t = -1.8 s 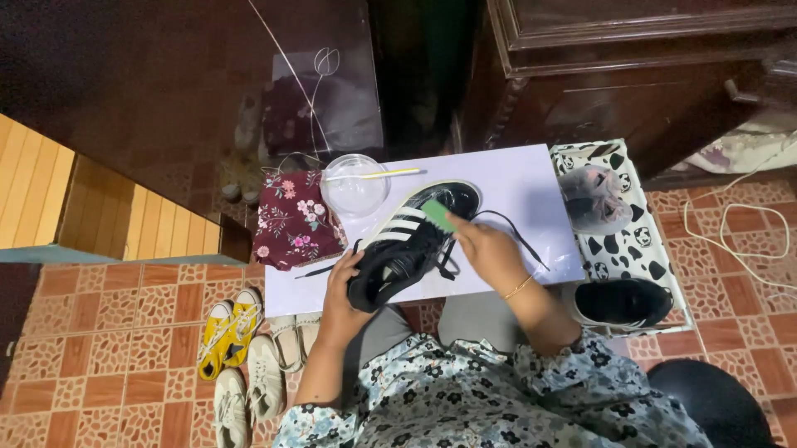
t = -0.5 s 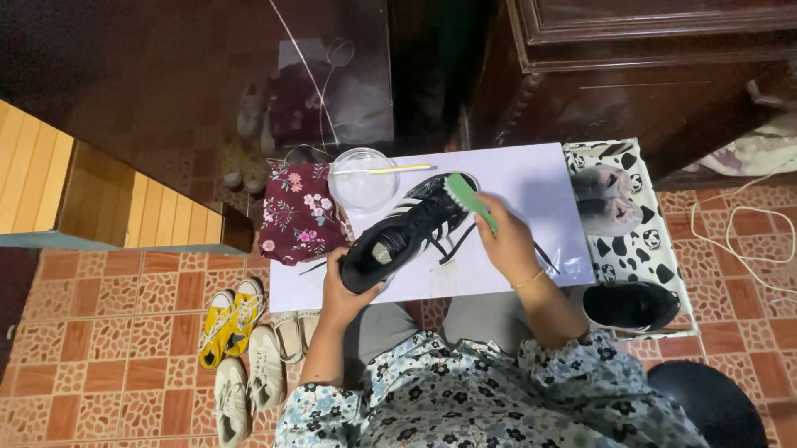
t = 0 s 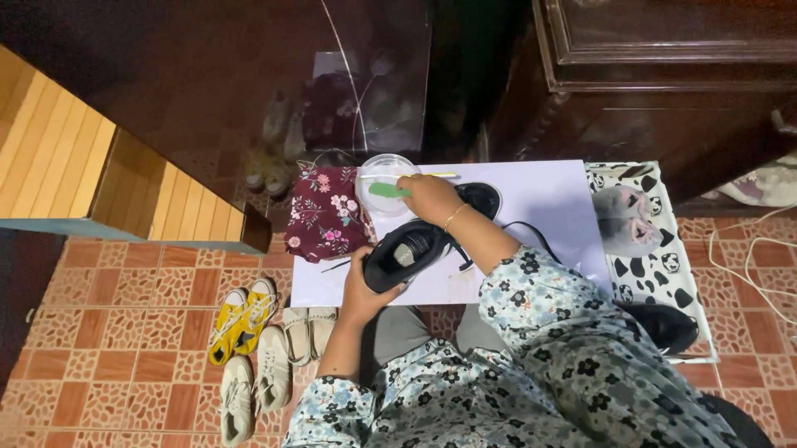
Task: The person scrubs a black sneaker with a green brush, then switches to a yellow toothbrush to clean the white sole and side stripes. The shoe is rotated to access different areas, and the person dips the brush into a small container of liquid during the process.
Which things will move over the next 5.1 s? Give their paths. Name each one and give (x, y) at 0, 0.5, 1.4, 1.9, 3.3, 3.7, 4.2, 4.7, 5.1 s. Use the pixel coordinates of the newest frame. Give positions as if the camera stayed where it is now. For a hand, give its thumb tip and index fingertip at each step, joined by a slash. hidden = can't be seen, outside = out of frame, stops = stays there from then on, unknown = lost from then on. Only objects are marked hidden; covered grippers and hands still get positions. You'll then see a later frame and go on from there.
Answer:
green scrub brush: (396, 192) (405, 179) (437, 267) (459, 250) (447, 253) (458, 232) (461, 224) (491, 212) (475, 225)
left hand: (406, 287)/(374, 248) (406, 287)/(374, 247) (382, 263)/(358, 244) (388, 272)/(359, 247) (382, 262)/(361, 245) (380, 261)/(362, 245) stops
right hand: (406, 198)/(399, 190) (420, 191)/(411, 176) (452, 287)/(443, 271) (467, 271)/(459, 250) (458, 274)/(447, 256) (469, 257)/(460, 239) (473, 248)/(463, 230) (499, 236)/(493, 219) (488, 248)/(480, 233)

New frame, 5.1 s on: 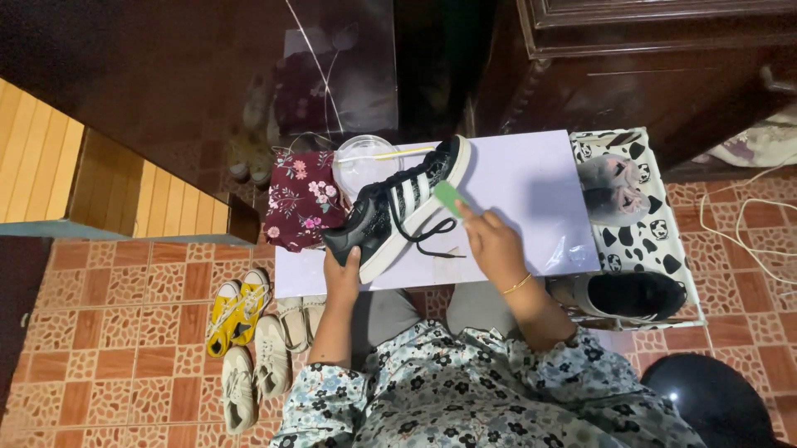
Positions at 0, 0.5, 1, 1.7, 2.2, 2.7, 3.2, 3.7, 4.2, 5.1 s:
black sneaker with white stripes: (397, 207) (410, 207) (409, 211) (410, 209) (409, 211) (411, 211) (413, 212) (434, 226) (446, 238) (446, 246)
green scrub brush: (453, 202) (412, 231) (430, 201) (397, 254) (425, 223) (422, 234) (402, 269) (463, 249) (478, 225) (446, 246)
left hand: (356, 243)/(339, 227) (358, 250)/(339, 234) (358, 251)/(340, 234) (350, 253)/(340, 233) (349, 252)/(341, 232) (348, 253)/(341, 230) (350, 253)/(344, 231) (408, 279)/(383, 242) (407, 286)/(413, 265) (423, 307)/(380, 243)
right hand: (467, 225)/(459, 210) (430, 250)/(419, 237) (443, 221)/(433, 206) (418, 270)/(400, 257) (437, 241)/(431, 232) (436, 253)/(423, 238) (422, 285)/(403, 272) (473, 260)/(460, 239) (490, 238)/(478, 214) (459, 265)/(453, 252)

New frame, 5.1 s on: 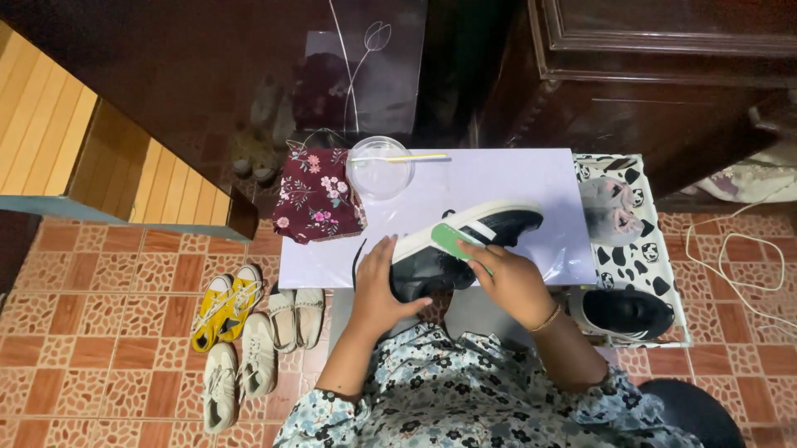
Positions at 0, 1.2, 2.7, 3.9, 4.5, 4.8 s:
black sneaker with white stripes: (458, 245) (460, 233) stops
green scrub brush: (458, 245) (463, 237) (421, 267) (436, 253) (421, 248) (424, 260)
left hand: (432, 303)/(394, 237) (431, 275)/(396, 247) (431, 288)/(381, 236) (430, 286)/(379, 231) (429, 286)/(369, 232) (427, 286)/(370, 230)
right hand: (470, 264)/(464, 252) (475, 256)/(469, 238) (437, 288)/(429, 276) (450, 272)/(442, 258) (440, 258)/(428, 249) (447, 277)/(433, 265)

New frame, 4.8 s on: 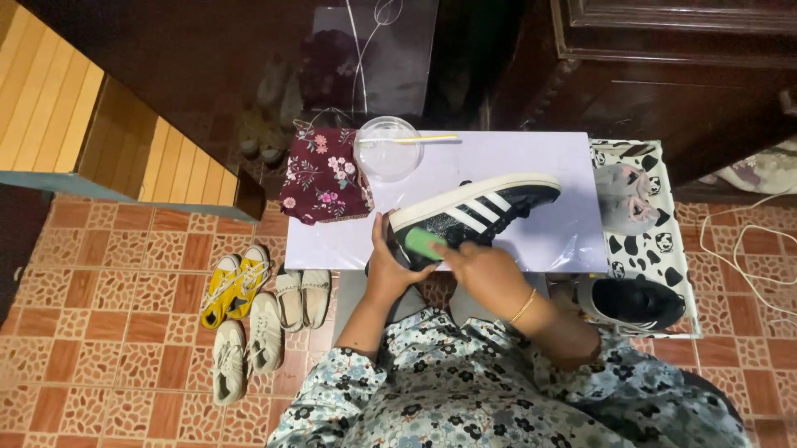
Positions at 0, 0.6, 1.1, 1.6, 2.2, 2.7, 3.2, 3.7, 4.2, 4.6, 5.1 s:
black sneaker with white stripes: (468, 217) (468, 220) (468, 219) (480, 214) (489, 220) (468, 218) (474, 219) (461, 238) (494, 237) (509, 238) (484, 234)
green scrub brush: (430, 246) (459, 245) (464, 246) (489, 247) (501, 255) (515, 228) (479, 259) (551, 232) (519, 293) (527, 280) (579, 207)
left hand: (431, 272)/(375, 215) (433, 269)/(382, 208) (418, 247)/(396, 242) (450, 236)/(407, 206) (481, 261)/(465, 208) (464, 253)/(439, 202) (458, 259)/(436, 201) (437, 283)/(444, 236) (462, 273)/(457, 207) (494, 286)/(483, 215) (467, 271)/(461, 241)
right hand: (452, 264)/(438, 252) (475, 266)/(465, 251) (477, 268)/(471, 256) (504, 273)/(494, 253) (522, 281)/(511, 262) (530, 258)/(523, 235) (508, 281)/(491, 264) (565, 255)/(558, 225) (557, 306)/(529, 296) (574, 294)/(537, 278) (603, 238)/(598, 207)

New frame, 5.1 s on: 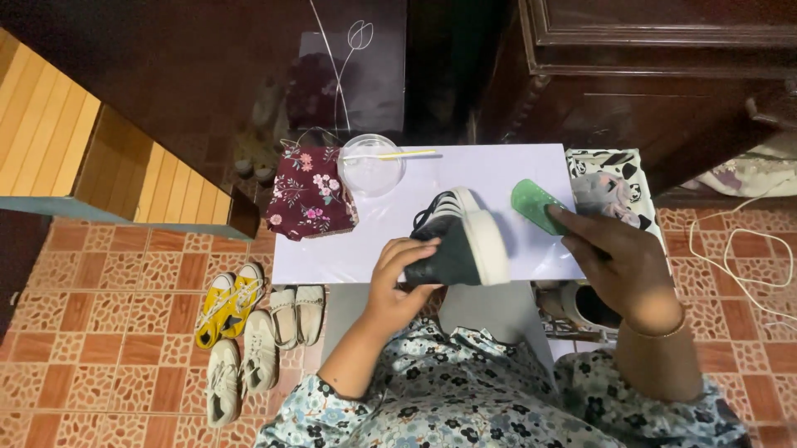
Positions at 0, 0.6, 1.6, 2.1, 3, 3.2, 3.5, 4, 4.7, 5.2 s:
black sneaker with white stripes: (458, 243) (381, 251) (415, 251) (419, 239) (415, 236) stops
green scrub brush: (547, 213) (510, 218) (489, 234) (480, 223) (375, 175) (369, 169) (381, 174) stops
yellow and white toothbrush: (391, 154) (391, 154) (391, 154) (391, 154) (391, 154) (391, 154) (385, 162) (407, 164) (525, 215) (507, 256)
left hand: (441, 278)/(434, 249) (357, 306)/(332, 268) (360, 278)/(381, 290) (344, 262)/(383, 284) (372, 280)/(391, 283) (373, 280)/(393, 282) (379, 283)/(393, 284) (381, 284)/(395, 287) (374, 296)/(369, 291) (384, 275)/(355, 229)
right hand: (568, 241)/(560, 212) (517, 235)/(512, 211) (497, 248)/(488, 224) (486, 236)/(479, 208) (390, 182)/(379, 175) (384, 172)/(377, 161) (404, 164)/(402, 152) (425, 172)/(421, 167) (537, 236)/(524, 233) (520, 276)/(511, 264)

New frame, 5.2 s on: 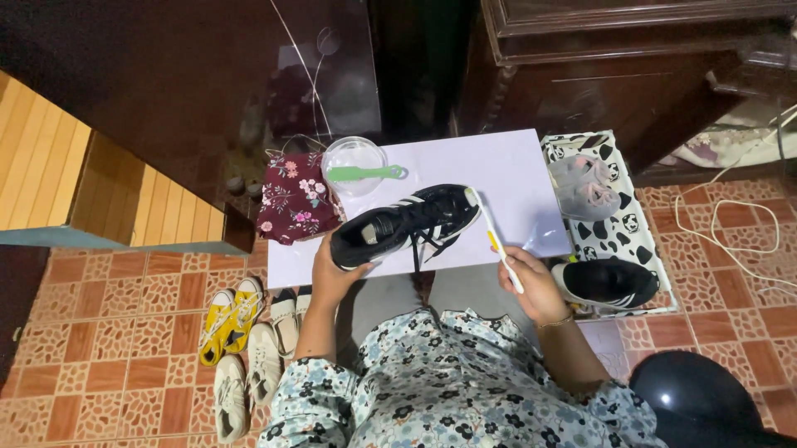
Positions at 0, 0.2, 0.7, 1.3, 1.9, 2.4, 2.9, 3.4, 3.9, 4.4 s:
yellow and white toothbrush: (493, 240) (490, 237) (450, 239) (459, 230) (441, 244) (470, 226) (471, 219) (458, 227) (421, 264) (476, 227)
left hand: (376, 267)/(344, 226) (379, 271)/(347, 228) (384, 275)/(353, 232) (385, 276)/(353, 233) (384, 277)/(354, 236) (384, 278)/(352, 235) (384, 276)/(352, 234) (384, 276)/(352, 235) (382, 276)/(352, 236) (363, 277)/(317, 259)
right hand: (507, 258)/(497, 248) (504, 260)/(498, 246) (465, 261)/(453, 244) (474, 249)/(466, 236) (461, 261)/(448, 247) (479, 243)/(477, 238) (481, 237)/(482, 234) (473, 245)/(464, 234) (446, 274)/(427, 259) (489, 247)/(483, 225)

